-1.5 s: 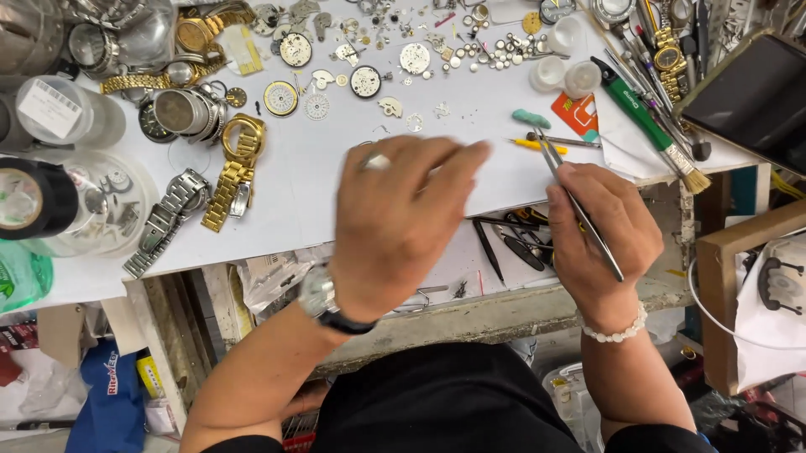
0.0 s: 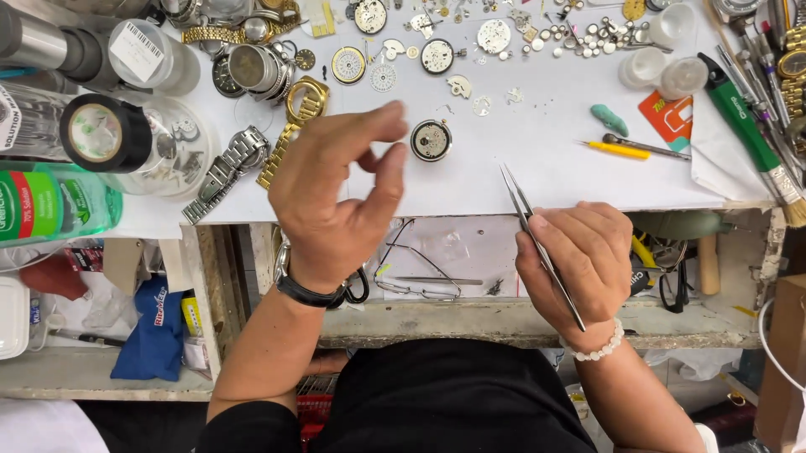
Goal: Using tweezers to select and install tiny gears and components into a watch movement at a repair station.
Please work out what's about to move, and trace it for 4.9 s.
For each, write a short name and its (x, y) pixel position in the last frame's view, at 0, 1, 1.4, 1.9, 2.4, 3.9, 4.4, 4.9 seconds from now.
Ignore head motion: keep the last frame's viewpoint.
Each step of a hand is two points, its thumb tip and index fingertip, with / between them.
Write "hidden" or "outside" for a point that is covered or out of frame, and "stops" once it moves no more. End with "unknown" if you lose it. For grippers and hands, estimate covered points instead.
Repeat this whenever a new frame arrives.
metal tweezers: (543, 248) (538, 235) (531, 231) (531, 231) (653, 225) (575, 252) (597, 238) (546, 248)
left hand: (402, 142)/(396, 118) (368, 140)/(360, 116) (372, 140)/(364, 115) (373, 140)/(365, 116) (471, 185)/(468, 161) (487, 136)/(510, 119) (385, 149)/(384, 133) (387, 150)/(386, 132)
right hand: (524, 229)/(534, 227) (521, 223)/(532, 217) (517, 217)/(523, 213) (518, 219)/(525, 215) (631, 196)/(647, 189) (561, 240)/(564, 236) (582, 240)/(590, 217) (539, 247)/(553, 225)

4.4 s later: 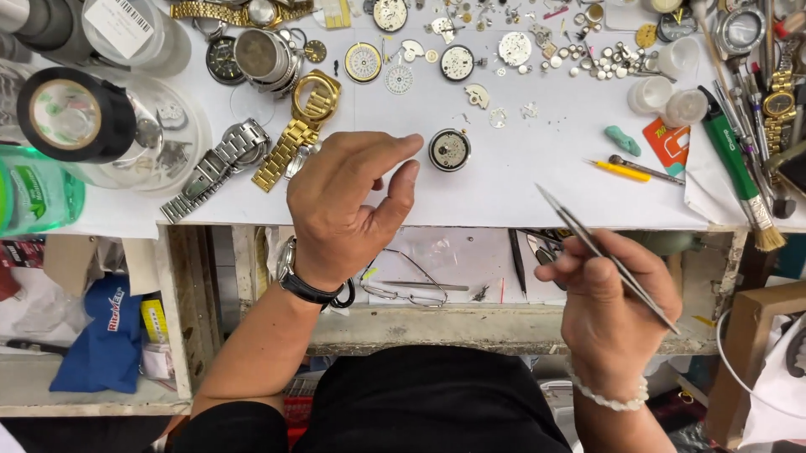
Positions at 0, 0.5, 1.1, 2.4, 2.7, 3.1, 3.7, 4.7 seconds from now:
metal tweezers: (607, 258) (564, 267) (542, 255) (528, 244) (555, 298) (448, 285) (422, 207) (438, 182)
small yellow pen-shaped tool: (620, 170) (620, 170) (620, 170) (620, 170) (620, 170) (620, 170) (608, 178) (688, 114)
left hand: (411, 160)/(412, 143) (413, 161)/(414, 143) (416, 160)/(416, 143) (412, 161)/(413, 143) (440, 232)/(434, 209) (433, 287)/(445, 275) (420, 212)/(418, 197) (427, 187)/(430, 174)
right hand: (597, 260)/(598, 236) (555, 266)/(572, 245) (527, 246)/(541, 241) (524, 250)/(510, 246) (535, 299)/(549, 298) (460, 372)/(485, 330) (608, 184)/(619, 181) (685, 103)/(682, 100)

